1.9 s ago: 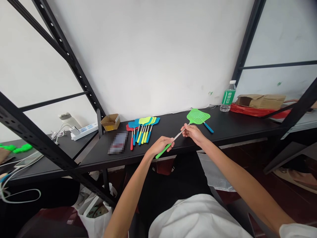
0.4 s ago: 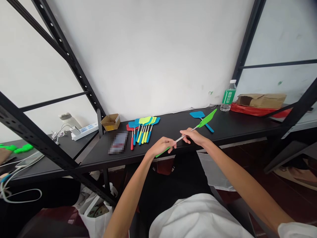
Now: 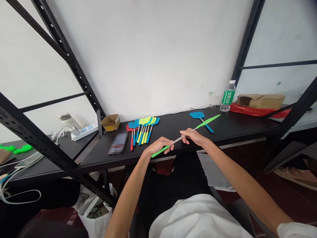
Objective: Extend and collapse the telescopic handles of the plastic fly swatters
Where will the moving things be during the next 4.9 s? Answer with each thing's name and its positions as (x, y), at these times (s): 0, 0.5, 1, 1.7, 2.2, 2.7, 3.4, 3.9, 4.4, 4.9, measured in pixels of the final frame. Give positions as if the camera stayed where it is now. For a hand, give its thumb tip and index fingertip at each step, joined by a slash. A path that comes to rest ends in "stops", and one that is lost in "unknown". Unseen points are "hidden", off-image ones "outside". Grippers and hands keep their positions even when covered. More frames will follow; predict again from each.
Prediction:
left hand: (175, 142)/(173, 151) (173, 141)/(171, 151) (170, 138)/(171, 147) (173, 137)/(173, 142) (167, 132)/(167, 145) (171, 137)/(171, 141) (169, 134)/(168, 145) (171, 136)/(171, 145) (173, 138)/(174, 140) (171, 136)/(171, 143)
right hand: (180, 132)/(184, 142) (181, 131)/(183, 142) (183, 128)/(185, 138) (181, 129)/(184, 141) (181, 129)/(181, 138) (183, 127)/(183, 138) (182, 128)/(186, 140) (183, 130)/(185, 139) (185, 124)/(185, 139) (183, 127)/(188, 140)

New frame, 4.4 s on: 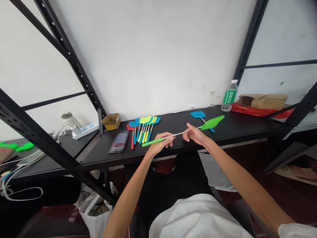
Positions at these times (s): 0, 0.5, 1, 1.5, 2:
left hand: (174, 137)/(175, 139) (172, 135)/(172, 142) (167, 130)/(167, 144) (172, 138)/(173, 138) (173, 136)/(175, 141)

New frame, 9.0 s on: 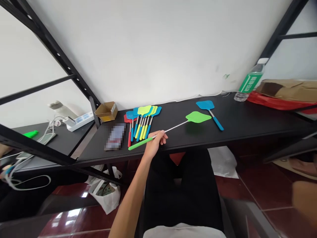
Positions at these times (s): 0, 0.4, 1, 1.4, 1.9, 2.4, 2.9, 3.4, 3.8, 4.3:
green telescopic fly swatter: (172, 128) (175, 128) (179, 135) (181, 135) (184, 136) (184, 135) (187, 136) (181, 139) stops
left hand: (164, 131)/(168, 139) (162, 131)/(166, 141) (169, 139)/(172, 145) (170, 141)/(173, 142) (168, 138)/(172, 140) (162, 132)/(164, 143) (169, 140)/(170, 140) (173, 140)/(173, 152) (170, 138)/(169, 152) (170, 139)/(171, 150)

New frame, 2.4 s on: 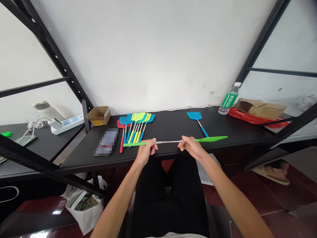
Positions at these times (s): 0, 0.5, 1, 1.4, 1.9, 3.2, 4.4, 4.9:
left hand: (155, 138)/(157, 149) (162, 146)/(163, 146) (165, 146)/(165, 157) (163, 144)/(161, 157) (163, 145)/(163, 155) (163, 147)/(165, 152) (160, 143)/(158, 154) (159, 142)/(159, 153)
right hand: (182, 136)/(180, 145) (183, 135)/(181, 148) (177, 140)/(176, 154) (178, 140)/(176, 152) (179, 139)/(178, 150) stops

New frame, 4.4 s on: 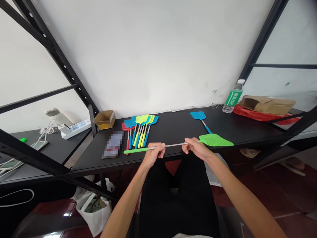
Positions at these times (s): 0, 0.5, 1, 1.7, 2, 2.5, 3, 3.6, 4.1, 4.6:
left hand: (165, 144)/(164, 155) (165, 143)/(164, 153) (169, 149)/(169, 149) (167, 146)/(165, 156) (164, 144)/(162, 155) (164, 143)/(164, 153) (166, 147)/(166, 152) (168, 147)/(166, 150) (165, 143)/(163, 154) (162, 142)/(158, 153)
right hand: (184, 138)/(185, 151) (185, 138)/(185, 149) (188, 133)/(187, 152) (185, 138)/(186, 152) (185, 139)/(184, 152) (187, 137)/(186, 147) (188, 134)/(186, 151) (187, 135)/(190, 150) (186, 137)/(188, 151) (186, 138)/(185, 150)

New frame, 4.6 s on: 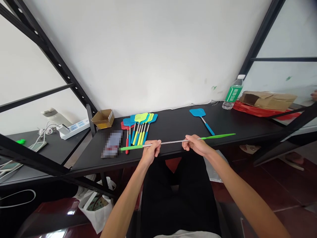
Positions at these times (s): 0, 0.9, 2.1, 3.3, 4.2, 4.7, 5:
left hand: (161, 140)/(158, 152) (167, 146)/(166, 148) (160, 139)/(155, 152) (167, 145)/(165, 149) (160, 138)/(156, 150) (161, 139)/(158, 150) (163, 141)/(162, 146)
right hand: (185, 136)/(185, 147) (188, 131)/(187, 147) (185, 137)/(184, 147) (189, 131)/(186, 147) (187, 135)/(186, 146) (191, 134)/(189, 144) (194, 130)/(191, 143)

